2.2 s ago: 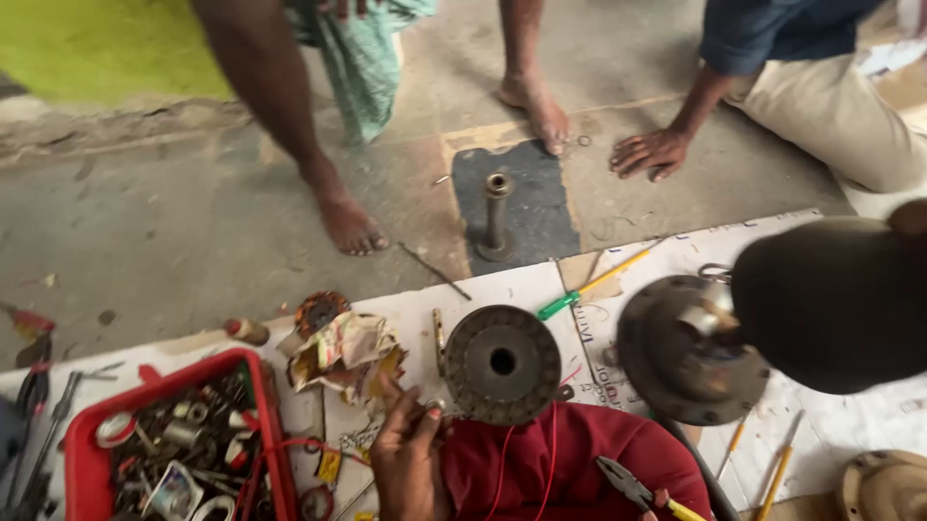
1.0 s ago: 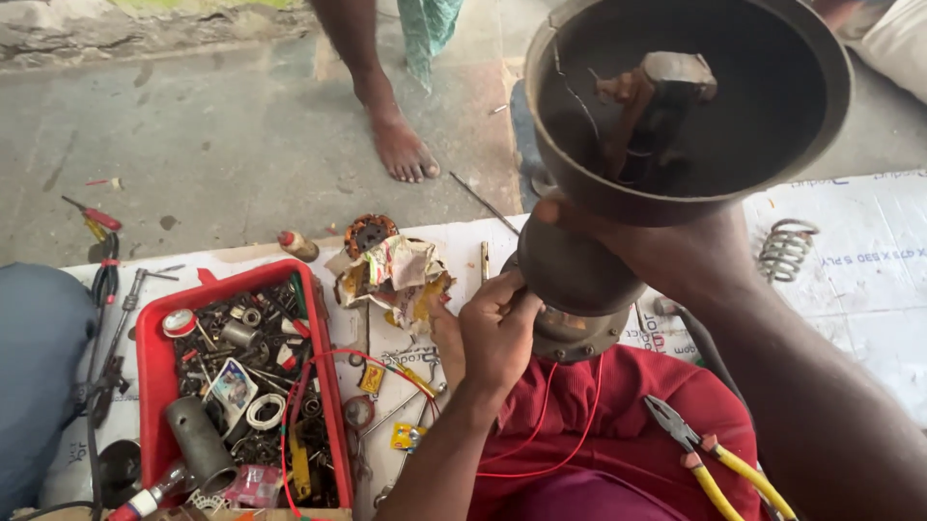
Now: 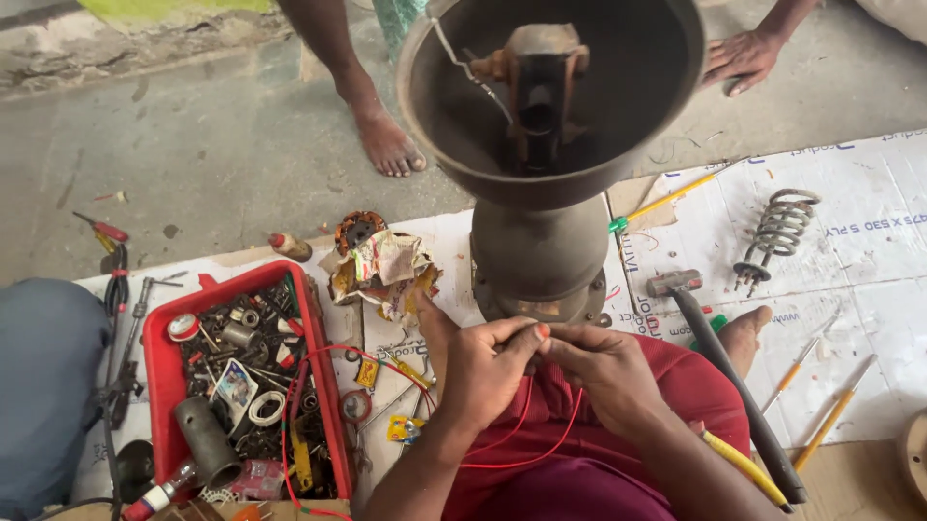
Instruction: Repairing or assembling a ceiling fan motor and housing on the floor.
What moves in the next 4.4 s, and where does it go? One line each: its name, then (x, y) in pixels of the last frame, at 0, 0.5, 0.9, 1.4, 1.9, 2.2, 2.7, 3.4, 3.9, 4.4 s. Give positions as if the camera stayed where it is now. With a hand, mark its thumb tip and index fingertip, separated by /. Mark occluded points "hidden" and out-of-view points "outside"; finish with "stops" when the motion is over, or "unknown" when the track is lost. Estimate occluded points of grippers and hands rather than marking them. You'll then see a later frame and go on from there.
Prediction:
ceiling fan housing with downrod and canopies: (542, 210) (540, 216) (558, 213) (556, 197) (564, 198) (570, 183) (573, 200) (573, 204) (583, 187) (576, 186)
left hand: (543, 331)/(546, 326) (486, 280)/(490, 270) (507, 292)/(509, 277) (506, 281)/(507, 266) (502, 272)/(508, 259) (507, 273)/(518, 258) (537, 263)/(528, 290) (518, 252)/(527, 273) (526, 257)/(530, 276) (513, 268)/(512, 252)
right hand: (550, 344)/(538, 332) (549, 296)/(550, 274) (580, 257)/(567, 222) (595, 239)/(577, 208) (571, 254)/(568, 234) (577, 242)/(577, 221) (599, 251)/(584, 228) (585, 262)/(580, 215) (580, 239)/(587, 192) (578, 239)/(584, 194)

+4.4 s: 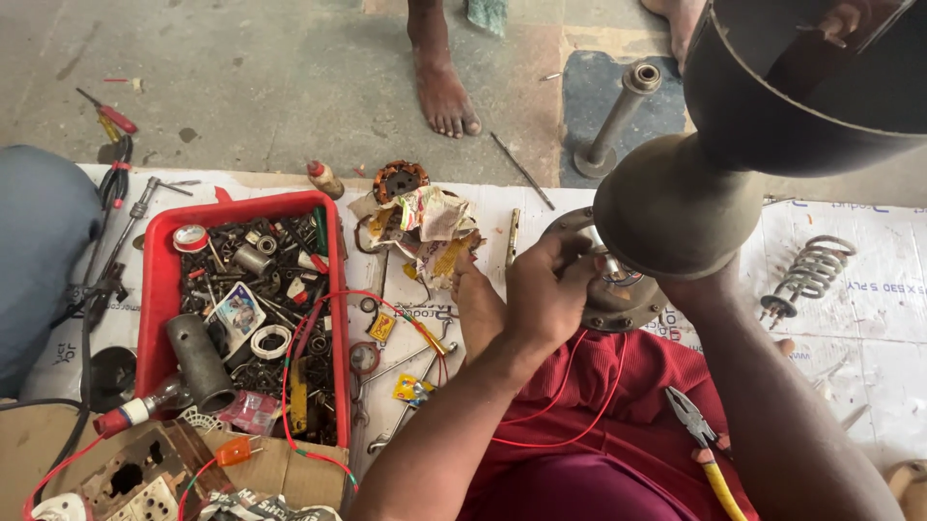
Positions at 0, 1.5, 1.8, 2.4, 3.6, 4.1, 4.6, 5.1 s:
ceiling fan housing with downrod and canopies: (690, 185) (694, 192) (679, 196) (672, 190) (658, 193) (639, 199) (633, 202) (624, 208)
left hand: (593, 256)/(592, 240) (598, 250)/(600, 241) (662, 271)/(631, 229) (645, 252)/(622, 216) (611, 250)/(617, 247) (618, 243)/(615, 243) (615, 242)/(604, 240) (615, 248)/(606, 247)
right hand: (643, 245)/(662, 201) (648, 247)/(655, 223) (659, 245)/(661, 230) (644, 241)/(655, 223) (677, 299)/(656, 269) (665, 275)/(657, 273) (627, 277)/(631, 267) (629, 278)/(623, 261)

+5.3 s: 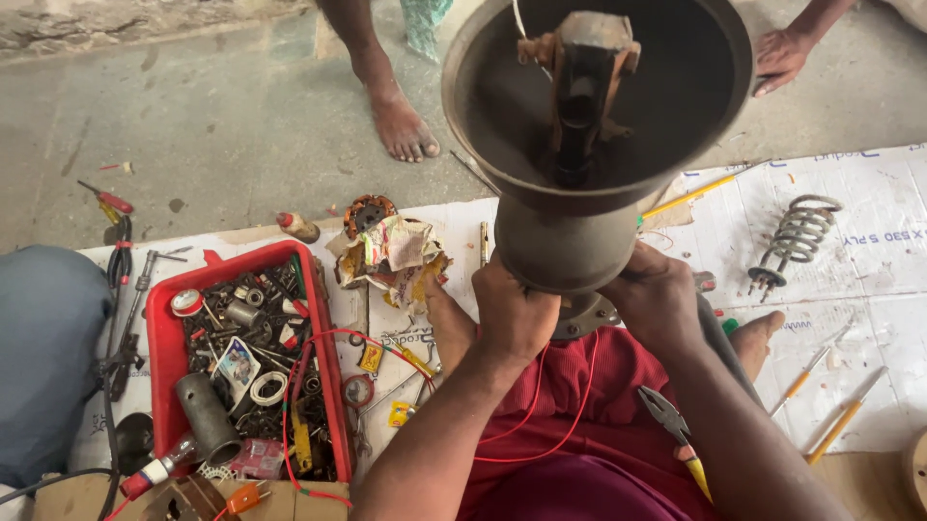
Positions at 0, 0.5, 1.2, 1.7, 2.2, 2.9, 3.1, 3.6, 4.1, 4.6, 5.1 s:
ceiling fan housing with downrod and canopies: (568, 210) (569, 215) (569, 211) (556, 217) (557, 212) (537, 214) (529, 214) (525, 217) (544, 221) (521, 234) (527, 245)
left hand: (559, 254)/(554, 250) (564, 258)/(555, 253) (560, 255)/(555, 253) (564, 256)/(559, 254) (562, 251)/(563, 244) (544, 228)/(530, 193) (531, 229)/(517, 189) (473, 220)/(504, 193) (549, 263)/(551, 227) (560, 279)/(562, 245) (550, 279)/(551, 252)
right hand: (591, 275)/(590, 256) (593, 276)/(588, 264) (587, 278)/(585, 267) (583, 280)/(586, 266) (578, 282)/(577, 265) (574, 269)/(577, 264) (574, 268)/(575, 258) (574, 276)/(574, 251) (584, 277)/(577, 260) (594, 283)/(591, 261) (598, 292)/(602, 266)

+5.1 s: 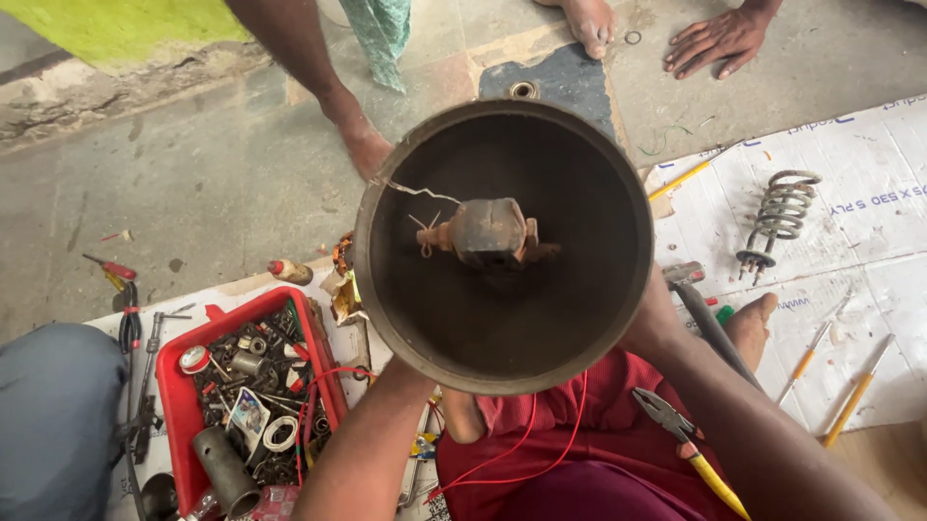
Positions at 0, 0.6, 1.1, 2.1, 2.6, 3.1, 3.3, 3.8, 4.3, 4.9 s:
ceiling fan housing with downrod and canopies: (504, 263) (513, 244) (489, 204) (524, 233) (516, 223) (502, 216) (500, 220) (498, 219) (506, 228) (489, 250)
left hand: (531, 294)/(528, 267) (525, 287)/(522, 267) (513, 264)/(508, 260) (532, 272)/(521, 270) (527, 264)/(515, 252) (522, 266)/(513, 256) (491, 268)/(505, 259) (522, 276)/(511, 274) (525, 279)/(513, 274) (521, 293)/(512, 276)
right hand: (581, 301)/(581, 274) (560, 289)/(557, 260) (534, 287)/(534, 257) (561, 285)/(566, 276) (571, 268)/(563, 244) (557, 279)/(553, 254) (556, 281)/(550, 253) (553, 282)/(547, 265) (550, 289)/(543, 279) (554, 287)/(550, 266)

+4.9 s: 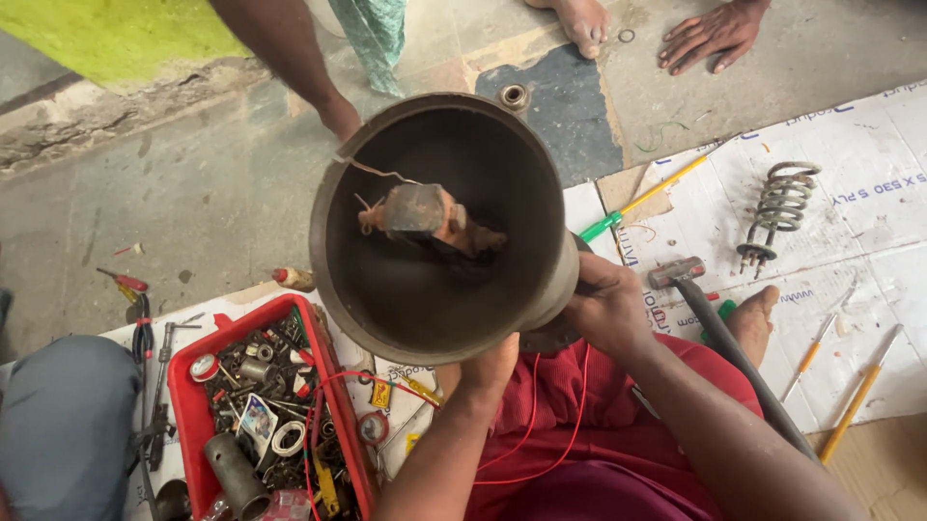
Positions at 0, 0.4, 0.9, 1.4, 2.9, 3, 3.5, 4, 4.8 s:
ceiling fan housing with downrod and canopies: (485, 253) (493, 240) (488, 240) (499, 237) (478, 184) (475, 179) (505, 187) (478, 192) (492, 163)
left hand: (520, 295)/(510, 278) (518, 271)/(491, 255) (512, 273)/(506, 271) (517, 288)/(513, 277) (508, 265)/(516, 256) (509, 259)/(519, 254) (516, 284)/(517, 277) (507, 278)/(511, 270) (497, 259)/(503, 254)
right hand: (550, 287)/(546, 267) (545, 292)/(544, 271) (549, 296)/(538, 274) (559, 291)/(551, 271) (526, 283)/(520, 247) (521, 277)/(517, 242) (536, 293)/(522, 273) (540, 268)/(529, 259) (529, 280)/(520, 244)

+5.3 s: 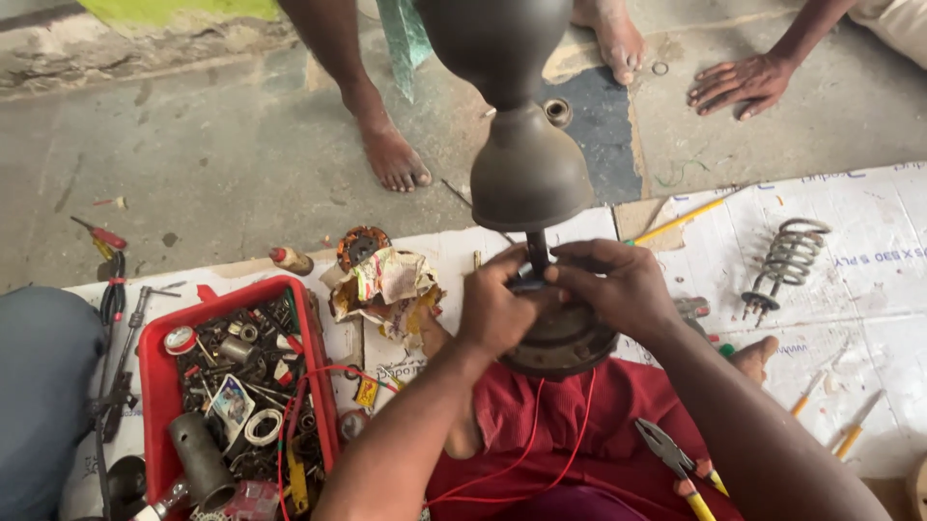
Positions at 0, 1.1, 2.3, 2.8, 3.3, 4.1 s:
left hand: (569, 297)/(559, 257) (570, 289)/(564, 267) (550, 259)/(560, 274) (550, 256)/(549, 264) (542, 249)/(544, 249) (540, 254)/(544, 244)
right hand: (557, 278)/(560, 257) (574, 268)/(563, 265) (566, 266)/(557, 267) (565, 266)/(556, 256) (559, 265)/(542, 248) (554, 261)/(552, 241)

